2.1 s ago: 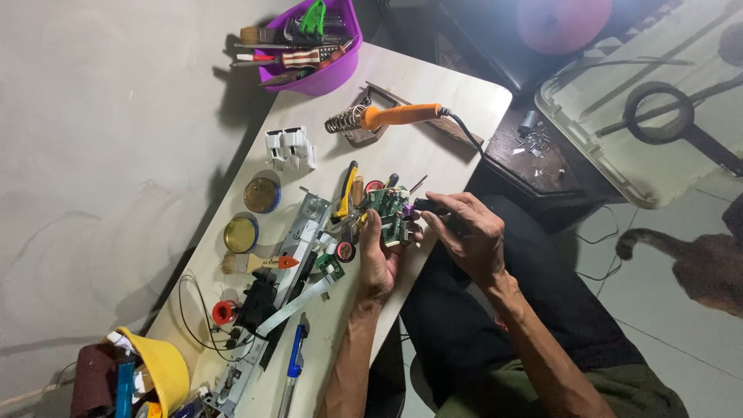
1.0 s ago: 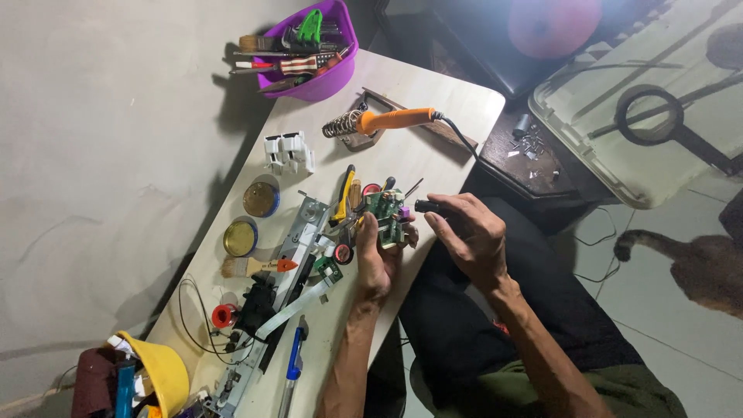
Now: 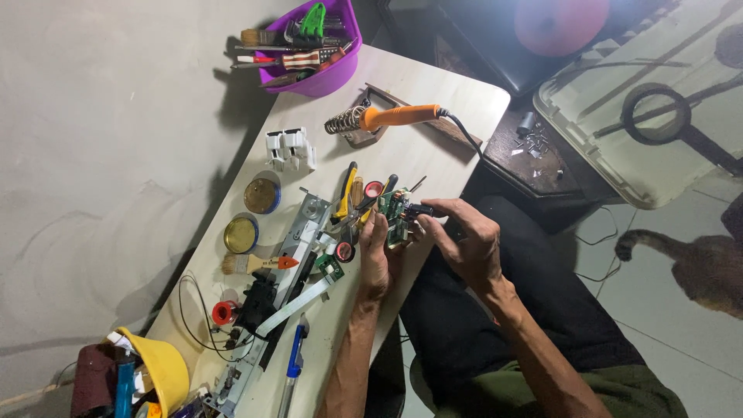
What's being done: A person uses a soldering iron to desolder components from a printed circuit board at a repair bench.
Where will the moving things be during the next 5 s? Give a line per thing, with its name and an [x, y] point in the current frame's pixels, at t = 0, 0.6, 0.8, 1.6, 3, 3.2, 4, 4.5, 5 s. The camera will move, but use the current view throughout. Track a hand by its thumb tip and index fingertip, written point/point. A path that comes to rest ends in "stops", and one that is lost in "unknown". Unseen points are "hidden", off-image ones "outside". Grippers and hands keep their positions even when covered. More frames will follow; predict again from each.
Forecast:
dark blue cylindrical capacitor: [423, 210] [437, 202] [437, 201] [422, 209] [419, 213] [416, 214] [414, 213] [415, 212] [419, 217]
left hand: [383, 222]/[368, 201] [377, 218]/[398, 210] [377, 217]/[398, 209] [384, 214]/[375, 202] [399, 215]/[401, 212] [384, 208]/[402, 201] [363, 207]/[384, 205] [370, 204]/[387, 201] [394, 220]/[388, 206]
right hand: [422, 214]/[421, 202] [450, 199]/[438, 183] [444, 207]/[440, 189] [415, 217]/[420, 204] [418, 222]/[418, 211] [416, 224]/[412, 216] [414, 223]/[417, 210] [415, 223]/[417, 209] [417, 221]/[413, 217]

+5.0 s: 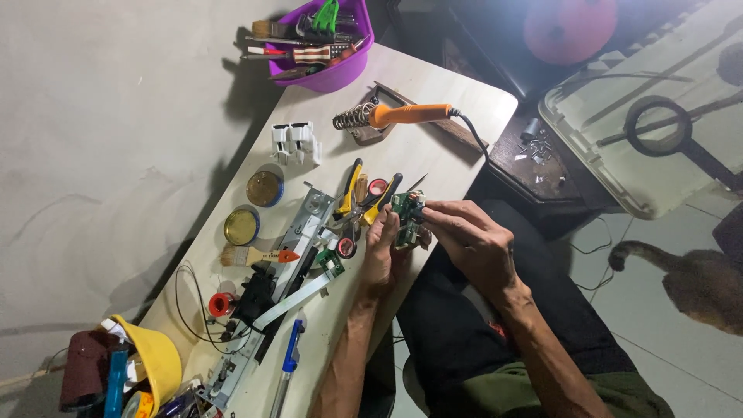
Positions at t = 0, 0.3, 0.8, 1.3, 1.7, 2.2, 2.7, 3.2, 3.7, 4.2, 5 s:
left hand: [397, 218]/[392, 204] [407, 210]/[407, 196] [379, 207]/[399, 205] [384, 207]/[395, 209] [384, 208]/[396, 212] [395, 216]/[392, 202] [387, 212]/[400, 204] [375, 206]/[398, 206] [380, 205]/[398, 206] [382, 202]/[399, 204] [388, 210]/[396, 205]
right hand: [424, 218]/[420, 214] [425, 219]/[421, 214] [430, 221]/[434, 206] [424, 218]/[428, 205] [425, 218]/[431, 203] [424, 220]/[424, 210] [426, 222]/[429, 211] [428, 223]/[431, 209] [425, 223]/[429, 207] [426, 221]/[427, 206] [429, 220]/[422, 212]

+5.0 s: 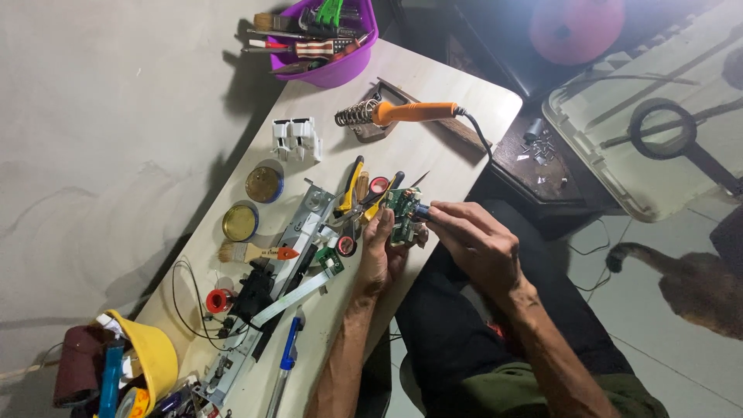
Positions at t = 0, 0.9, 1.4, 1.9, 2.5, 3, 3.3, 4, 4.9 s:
green circuit board: [403, 215] [418, 210] [406, 214] [406, 211] [411, 215] [428, 220] [437, 220] [472, 230] [467, 225]
dark blue cylindrical capacitor: [426, 212] [433, 213] [421, 216] [418, 215] [433, 216] [445, 217] [453, 217] [505, 217] [496, 211]
left hand: [389, 209]/[397, 203] [411, 224]/[409, 200] [402, 221]/[410, 204] [403, 221]/[408, 202] [430, 228]/[403, 196] [451, 233]/[419, 196] [446, 233]/[434, 201] [472, 238]/[477, 217] [480, 229]/[477, 220]
right hand: [431, 220]/[425, 213] [433, 225]/[427, 203] [426, 223]/[414, 215] [426, 220]/[419, 221] [436, 216]/[433, 199] [450, 220]/[455, 204] [454, 230]/[458, 212] [497, 224]/[503, 199] [486, 213]/[488, 195]

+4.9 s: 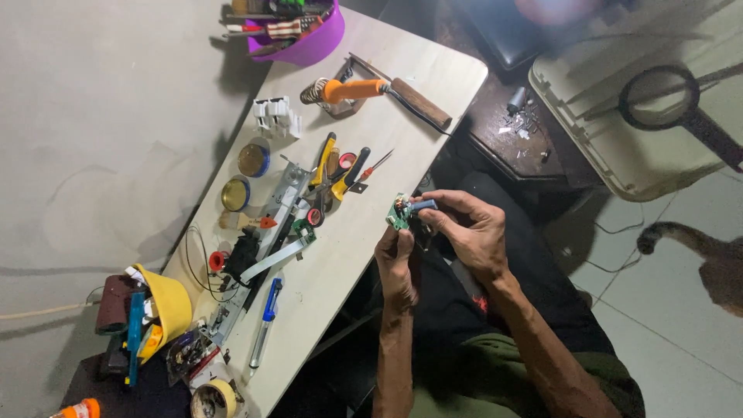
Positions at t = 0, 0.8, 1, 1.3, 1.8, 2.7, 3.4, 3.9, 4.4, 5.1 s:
green circuit board: [405, 217] [409, 207] [409, 208] [409, 208] [410, 214] [407, 217] [377, 226] [381, 247] [370, 255] [359, 251]
dark blue cylindrical capacitor: [424, 206] [429, 197] [430, 199] [429, 196] [429, 202] [426, 209] [441, 211] [440, 243] [432, 255] [438, 242]
left hand: [414, 221]/[419, 212] [410, 210]/[415, 193] [412, 212]/[418, 196] [413, 209]/[421, 194] [411, 218]/[416, 201] [411, 220]/[416, 222] [375, 236]/[395, 202] [428, 250]/[413, 227] [419, 254]/[400, 234] [403, 248]/[386, 233]
right hand: [414, 208]/[417, 190] [420, 202]/[424, 183] [423, 204]/[423, 185] [427, 203]/[427, 185] [428, 211]/[427, 194] [430, 212]/[418, 203] [439, 222]/[432, 201] [440, 251]/[433, 232] [431, 264]/[427, 246] [440, 253]/[436, 233]

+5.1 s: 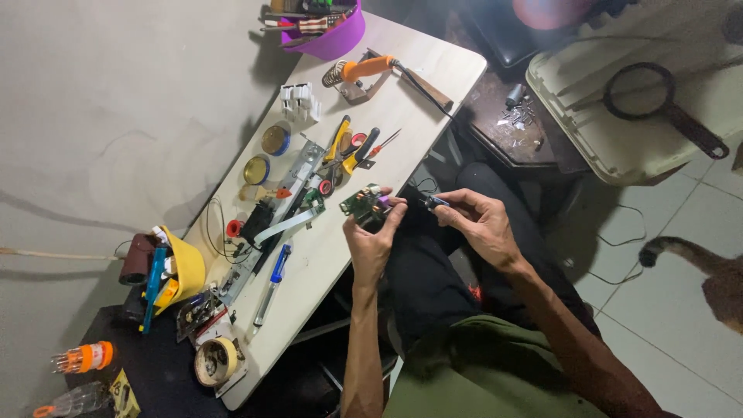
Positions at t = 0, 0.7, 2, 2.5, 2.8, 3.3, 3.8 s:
green circuit board: [366, 204] [382, 209] [330, 206] [325, 207] [328, 206] [328, 208] [316, 213]
left hand: [405, 204]/[391, 190] [422, 212]/[412, 202] [355, 200]/[353, 189] [355, 203]/[352, 193] [356, 204]/[352, 191] [356, 205]/[352, 192] [345, 210]/[342, 198]
right hand: [438, 211]/[436, 196] [431, 218]/[429, 205] [432, 204]/[429, 194] [450, 201]/[449, 190] [438, 205]/[433, 192] [405, 239]/[413, 237] [446, 248]/[429, 244]

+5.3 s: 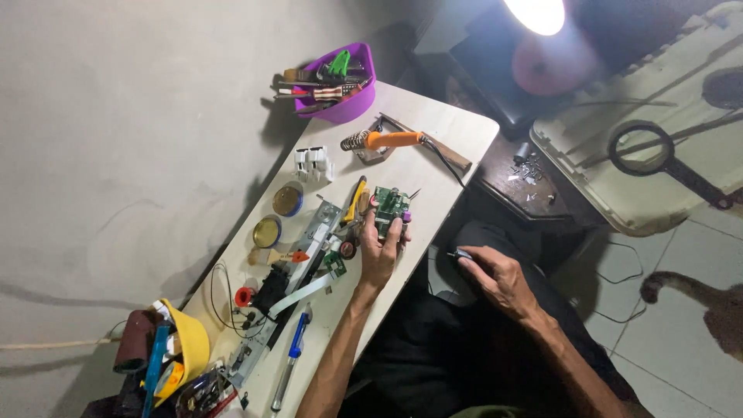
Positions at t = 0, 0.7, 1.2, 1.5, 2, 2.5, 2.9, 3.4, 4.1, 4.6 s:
dark blue cylindrical capacitor: [462, 254] [425, 209] [407, 202] stops
left hand: [398, 215]/[399, 215] [395, 212]/[396, 212] [396, 214]/[387, 209] stops
right hand: [461, 262]/[456, 249] [422, 214]/[427, 197] [405, 206]/[408, 193] [405, 209]/[406, 196] [403, 209]/[405, 197] [404, 209]/[407, 196] [404, 209]/[407, 198] [404, 209]/[407, 198] [400, 209]/[402, 197] [402, 210]/[397, 196]

